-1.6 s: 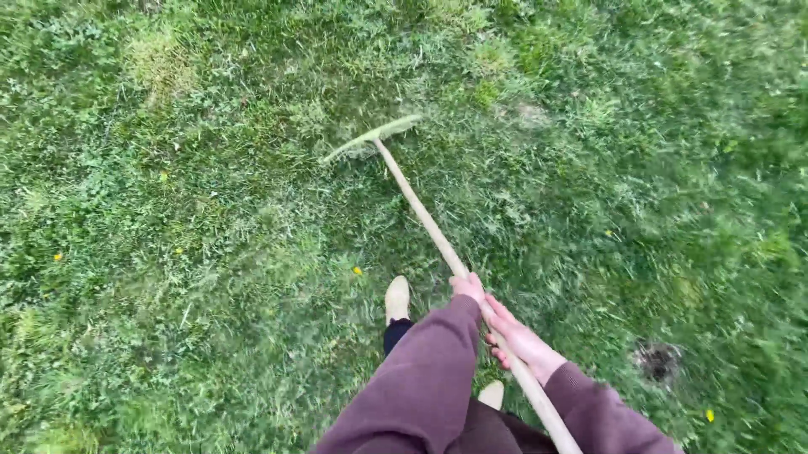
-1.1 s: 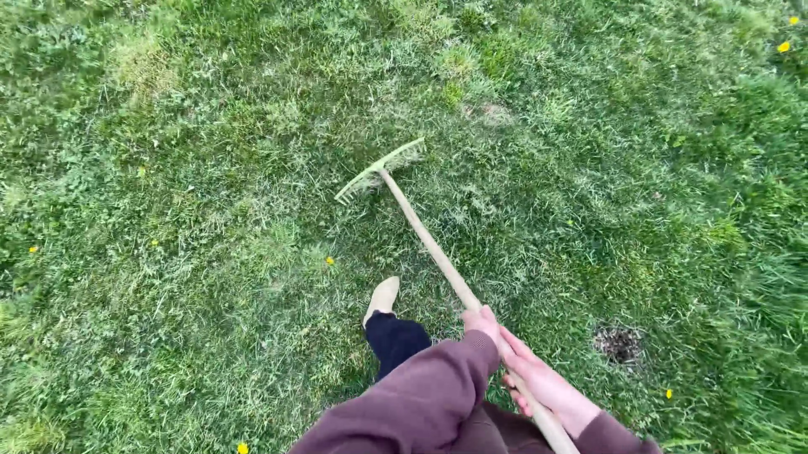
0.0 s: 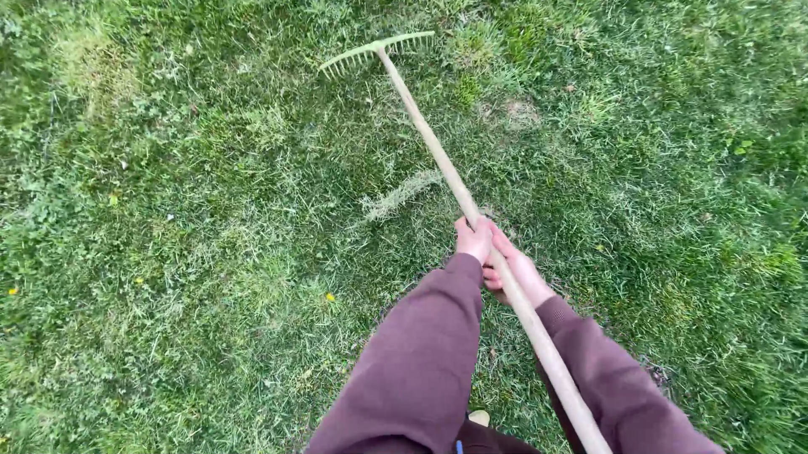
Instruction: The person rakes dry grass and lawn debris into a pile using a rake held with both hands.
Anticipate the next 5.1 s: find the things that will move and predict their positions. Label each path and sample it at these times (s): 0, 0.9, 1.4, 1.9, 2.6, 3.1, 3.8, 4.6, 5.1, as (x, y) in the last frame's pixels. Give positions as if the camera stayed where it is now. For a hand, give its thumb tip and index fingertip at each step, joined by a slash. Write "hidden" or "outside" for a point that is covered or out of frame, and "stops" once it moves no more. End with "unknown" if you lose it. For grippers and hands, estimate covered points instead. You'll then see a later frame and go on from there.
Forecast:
wooden-handled rake with green head: (460, 190) (524, 341) outside outside (363, 378) (419, 438) outside outside (267, 452)
clump of dry grass: (400, 195) (400, 195) (485, 372) (424, 248) stops
left hand: (482, 215)/(471, 217) (535, 348)/(527, 351) outside (513, 448)/(502, 434) (403, 387)/(402, 386) (452, 434)/(449, 430) outside outside/(285, 452) (312, 432)/(307, 428)
right hand: (489, 235)/(484, 221) (594, 453)/(581, 419) outside outside (407, 430)/(402, 401) outside outside outside outside

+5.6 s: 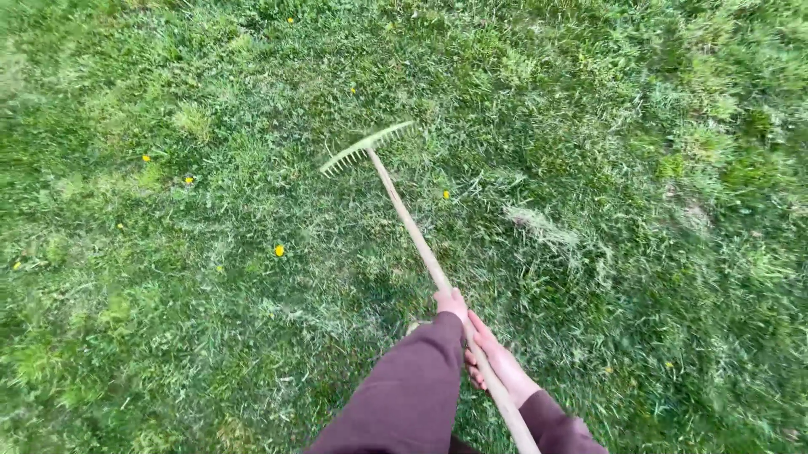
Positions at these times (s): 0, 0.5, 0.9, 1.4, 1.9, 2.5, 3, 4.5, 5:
wooden-handled rake with green head: (433, 266) (485, 397) (474, 400) (325, 313) (302, 321) (393, 382) outside (575, 373) outside
clump of dry grass: (540, 226) (540, 226) (540, 226) (540, 226) (540, 226) (540, 226) (540, 226) (540, 226) (616, 397)
left hand: (455, 287)/(449, 295) (512, 415)/(502, 413) (499, 419)/(494, 422) (362, 321)/(355, 322) (332, 325)/(326, 332) (421, 381)/(413, 385) outside (576, 392)/(565, 395) outside
right hand: (475, 332)/(470, 311) outside outside (351, 360)/(351, 331) (336, 347)/(333, 334) (466, 446)/(451, 417) outside outside outside

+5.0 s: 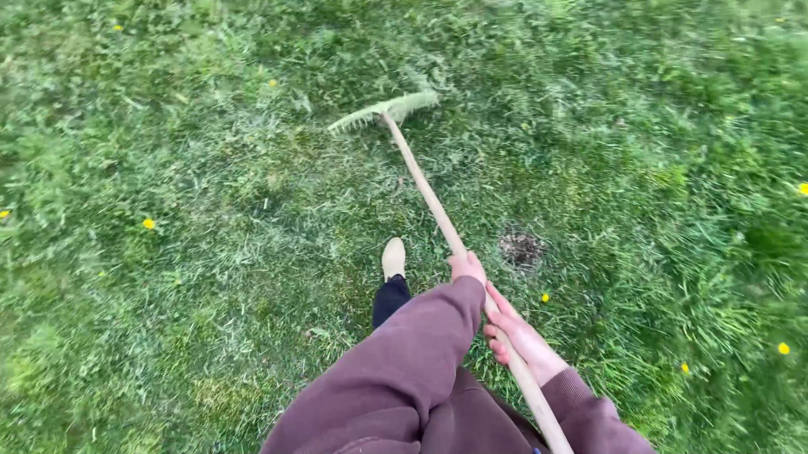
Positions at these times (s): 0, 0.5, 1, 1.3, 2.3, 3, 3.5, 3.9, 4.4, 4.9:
wooden-handled rake with green head: (448, 232) (465, 254) (452, 107) (441, 105) (415, 290) (440, 303) (426, 250) (422, 234) (391, 304) (373, 405)
clump of dry grass: (401, 110) (407, 146) (407, 146) (407, 146) (385, 165) (377, 187) (397, 171) (403, 162) (378, 212) (371, 321)
left hand: (470, 253)/(463, 263) (487, 280)/(477, 283) (456, 129)/(454, 129) (447, 136)/(443, 133) (428, 318)/(419, 311) (450, 320)/(455, 323) (438, 262)/(437, 268) (430, 251)/(429, 261) (412, 319)/(409, 322) (395, 404)/(390, 410)
right hand: (489, 314)/(486, 287) (500, 365)/(501, 312) (459, 138)/(467, 121) (446, 133)/(454, 123) (404, 381)/(417, 359) (392, 433)/(397, 408) (425, 300)/(417, 309) (418, 275)/(408, 285) (369, 380)/(360, 390) outside

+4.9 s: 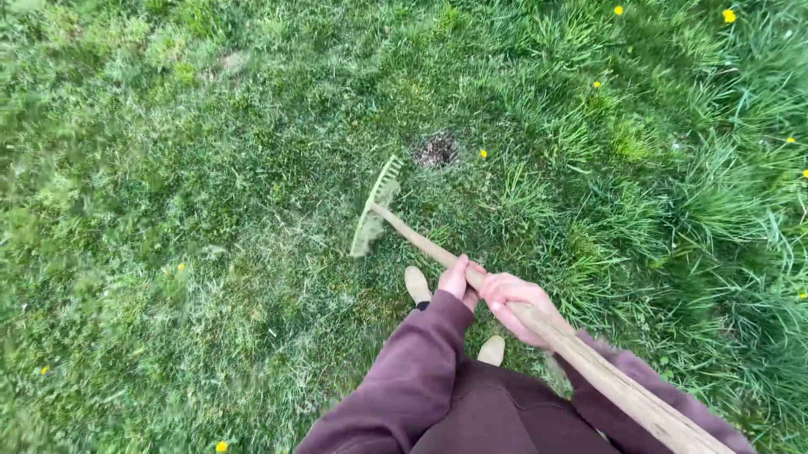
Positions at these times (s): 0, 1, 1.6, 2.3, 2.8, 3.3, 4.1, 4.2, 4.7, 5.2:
wooden-handled rake with green head: (441, 255) (282, 221) (367, 263) (405, 303) (173, 337) (155, 368) (342, 404) (368, 417) outside outside
clump of dry grass: (375, 217) (391, 225) stops
left hand: (465, 257)/(469, 265) (327, 218)/(334, 227) (406, 252)/(411, 261) (437, 281)/(440, 283) (233, 303)/(230, 314) (214, 335)/(203, 348) (377, 360)/(370, 361) (398, 372)/(391, 371) (426, 403)/(422, 396) outside
right hand: (485, 300)/(492, 312) (309, 234)/(312, 237) (422, 282)/(430, 294) (473, 365)/(486, 376) (205, 394)/(222, 397) (183, 390)/(203, 391) outside outside outside outside

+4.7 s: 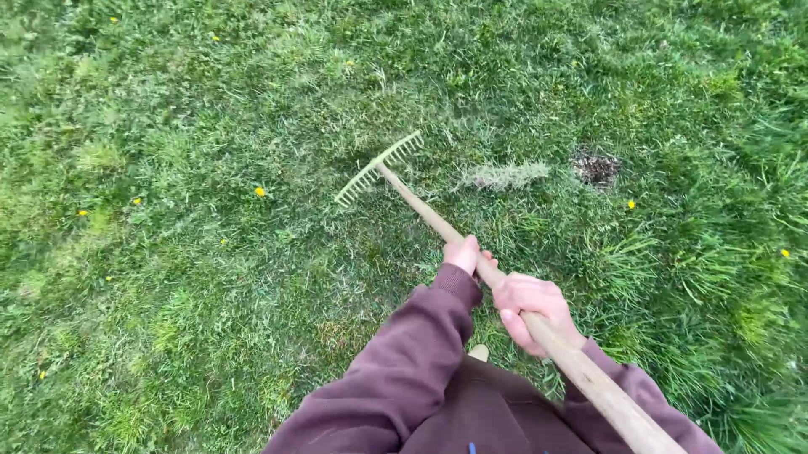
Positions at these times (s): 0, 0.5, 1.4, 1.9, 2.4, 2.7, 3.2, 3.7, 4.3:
wooden-handled rake with green head: (449, 235) (307, 185) (284, 209) (366, 271) (416, 302) (423, 318) (264, 330) (241, 334) (324, 325)
left hand: (479, 248)/(472, 249) (351, 187)/(331, 195) (329, 207)/(326, 216) (413, 262)/(396, 267) (448, 288)/(451, 288) (457, 298)/(462, 301) (308, 309)/(321, 315) (294, 324)/(300, 329) (355, 312)/(363, 315)
right hand: (496, 311)/(507, 328) (307, 211)/(313, 224) (292, 238)/(300, 247) (398, 320)/(405, 325) (482, 391)/(490, 397) (494, 436)/(500, 437) (294, 388)/(307, 391) (232, 375)/(248, 375) (356, 374)/(372, 382)

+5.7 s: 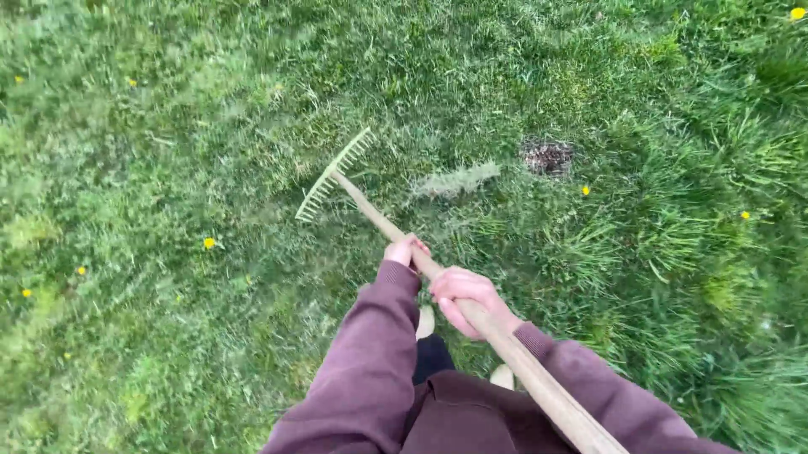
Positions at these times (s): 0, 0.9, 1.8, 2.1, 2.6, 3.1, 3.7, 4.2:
wooden-handled rake with green head: (393, 232) (391, 259) (535, 394) (525, 311) (489, 239) (473, 298) (496, 448) outside
clump of dry grass: (456, 182) (456, 182) (456, 182) (456, 182) (472, 178) (464, 223) (486, 354) (532, 381)
left hand: (425, 236)/(427, 240) (415, 265)/(416, 269) (545, 381)/(539, 382) (530, 312)/(527, 317) (502, 274)/(491, 275) (484, 313)/(479, 308) (498, 420)/(498, 428) (523, 451)/(514, 448)
right hand: (439, 292)/(440, 303) (411, 331)/(415, 346) outside (565, 442)/(546, 447) (484, 278)/(481, 290) (467, 377)/(466, 391) outside outside

